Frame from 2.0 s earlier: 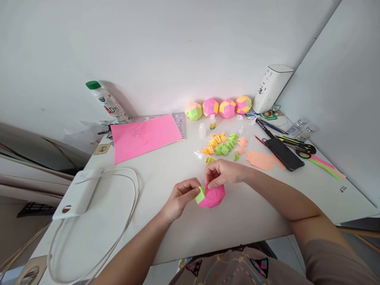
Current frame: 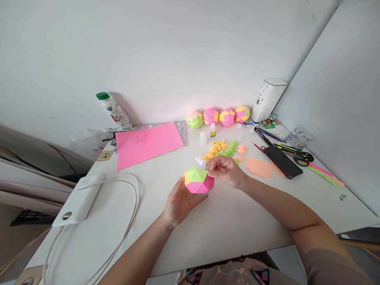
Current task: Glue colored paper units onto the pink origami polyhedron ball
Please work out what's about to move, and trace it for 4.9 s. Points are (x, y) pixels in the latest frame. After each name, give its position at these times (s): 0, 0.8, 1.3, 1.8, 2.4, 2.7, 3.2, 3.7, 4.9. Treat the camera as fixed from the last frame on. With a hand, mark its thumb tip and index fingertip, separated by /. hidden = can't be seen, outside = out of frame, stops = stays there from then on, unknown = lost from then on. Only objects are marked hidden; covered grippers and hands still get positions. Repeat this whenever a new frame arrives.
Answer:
partly built pink origami ball: (198, 181) (198, 176) (194, 175) (192, 182) (200, 185) (203, 187) (209, 187) (204, 188) (204, 199)
glue bottle with yellow label: (205, 164) (205, 164) (205, 164) (205, 164) (205, 164) (205, 164) (205, 164) (205, 164) (216, 160)
left hand: (183, 175)/(200, 171) (195, 185)/(185, 166) (198, 187)/(199, 171) (181, 186)/(198, 175) (198, 190)/(202, 178) (197, 187)/(199, 173) (200, 190)/(196, 171) (200, 194)/(201, 191) (200, 190)/(199, 198)
right hand: (209, 174)/(212, 171) (207, 182)/(206, 169) (205, 184)/(197, 188) (202, 195)/(194, 199) (204, 184)/(200, 172) (204, 179)/(200, 173) (205, 177)/(198, 174) (206, 177)/(198, 174) (218, 163)/(217, 151)

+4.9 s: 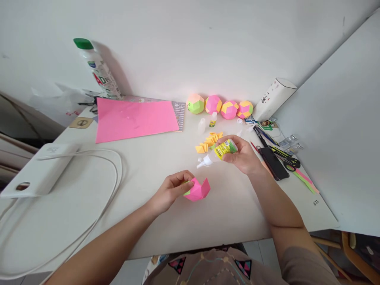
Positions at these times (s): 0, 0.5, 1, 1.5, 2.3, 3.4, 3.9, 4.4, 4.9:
partly built pink origami ball: (197, 190) (198, 192) (201, 194) stops
glue bottle with yellow label: (220, 152) (214, 159) (212, 165) (210, 167) (211, 166) (214, 163) (200, 165) (199, 161) (199, 161)
yellow-orange folded paper unit: hidden hidden hidden hidden hidden hidden (200, 149) (200, 149) (205, 157)
left hand: (194, 181)/(191, 189) (197, 185)/(194, 191) (199, 190)/(198, 195) (201, 193)/(198, 197) (200, 192)/(199, 196) (198, 192)/(199, 193) (198, 196)/(199, 198) (200, 195)/(199, 200) (197, 192)/(195, 195)
right hand: (221, 156)/(220, 143) (216, 154)/(213, 153) (211, 164)/(213, 158) (208, 169)/(210, 160) (207, 170)/(211, 160) (214, 159)/(215, 154) (200, 170)/(204, 169) (200, 153)/(198, 154) (207, 156)/(206, 152)

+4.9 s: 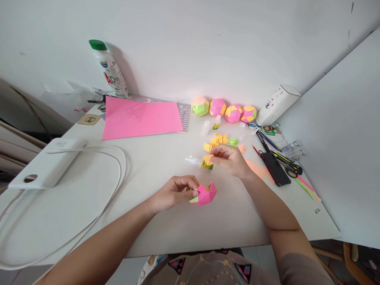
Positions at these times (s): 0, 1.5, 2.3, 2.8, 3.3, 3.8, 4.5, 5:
yellow-orange folded paper unit: (208, 159) (201, 181) (202, 181) (203, 181) (203, 182) (203, 186) (203, 189) (202, 190)
left hand: (199, 193)/(197, 196) (195, 189)/(189, 193) (195, 189)/(189, 193) (195, 189)/(190, 193) (195, 189)/(189, 193) (195, 190)/(189, 194) (196, 191)/(191, 194) (196, 192)/(193, 195)
right hand: (210, 158)/(209, 154) (201, 178)/(200, 173) (201, 177)/(200, 174) (201, 178)/(201, 175) (201, 179)/(200, 175) (200, 182)/(199, 179) (201, 185)/(199, 183) (199, 188)/(198, 186)

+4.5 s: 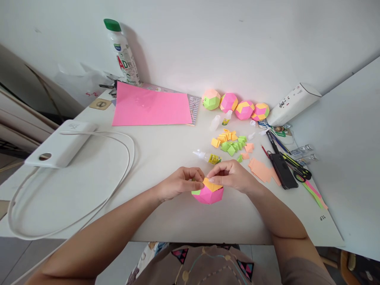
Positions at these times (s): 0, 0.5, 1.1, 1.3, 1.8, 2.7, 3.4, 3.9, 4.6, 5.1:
glue bottle with yellow label: (210, 158) (210, 158) (210, 158) (210, 158) (210, 158) (210, 158) (212, 158) (229, 146) (233, 164) (231, 167)
yellow-orange folded paper unit: (212, 184) (211, 185) (208, 186) (208, 186) (207, 179) (203, 177) (203, 180) (201, 173) stops
left hand: (204, 186)/(199, 188) (204, 186)/(201, 189) (205, 186)/(201, 187) (205, 188)/(202, 187) (204, 182)/(199, 186) (203, 180)/(205, 170) (207, 182)/(205, 183) (205, 176)/(202, 179) (206, 175)/(209, 177) (207, 176)/(208, 179)
right hand: (209, 180)/(207, 178) (208, 183)/(206, 181) (207, 185)/(206, 181) (206, 185)/(205, 183) (209, 183)/(204, 174) (213, 183)/(205, 170) (212, 160)/(212, 157) (224, 152)/(226, 141) (229, 173)/(231, 159) (228, 174)/(232, 162)

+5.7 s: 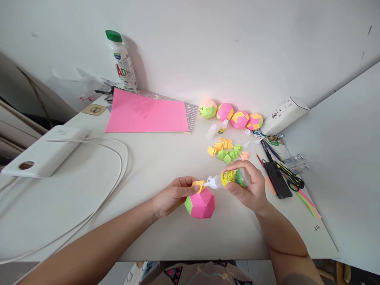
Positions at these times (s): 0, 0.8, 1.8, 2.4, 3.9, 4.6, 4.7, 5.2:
glue bottle with yellow label: (228, 180) (230, 180) (226, 185) (228, 183) (231, 180) (233, 165) (227, 159) (211, 168)
left hand: (203, 187)/(203, 189) (203, 188)/(204, 190) (203, 187)/(204, 188) (203, 187)/(203, 188) (202, 188)/(203, 190) (201, 188)/(201, 189) (201, 189)/(201, 190) (201, 192)/(199, 195)
right hand: (225, 184)/(227, 173) (226, 183)/(229, 173) (222, 192)/(225, 179) (223, 188)/(227, 176) (227, 183)/(231, 173) (234, 163)/(235, 158) (225, 162)/(230, 156) (210, 170)/(211, 172)

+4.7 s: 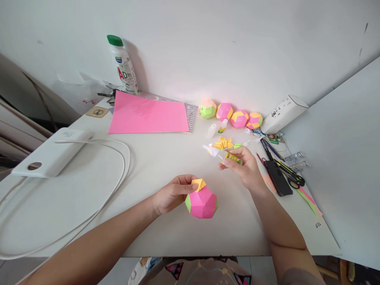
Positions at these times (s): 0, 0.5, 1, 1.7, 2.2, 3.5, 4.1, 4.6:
glue bottle with yellow label: (226, 157) (211, 167) (215, 160) stops
yellow-orange folded paper unit: (199, 184) (199, 188) (196, 183) (195, 184) (194, 184) (196, 192) (196, 197) (192, 199)
left hand: (201, 186)/(202, 188) (201, 190)/(199, 193) (197, 185)/(198, 184) (198, 186)/(196, 187) (198, 185)/(197, 187) (201, 188)/(199, 191) (203, 191)/(200, 196) (202, 188)/(198, 197)
right hand: (224, 160)/(229, 155) (210, 169)/(212, 171) (205, 179)/(202, 183) (207, 189)/(207, 183) (207, 185)/(206, 184) (205, 187)/(205, 189) (203, 190)/(202, 189) (204, 186)/(202, 183)

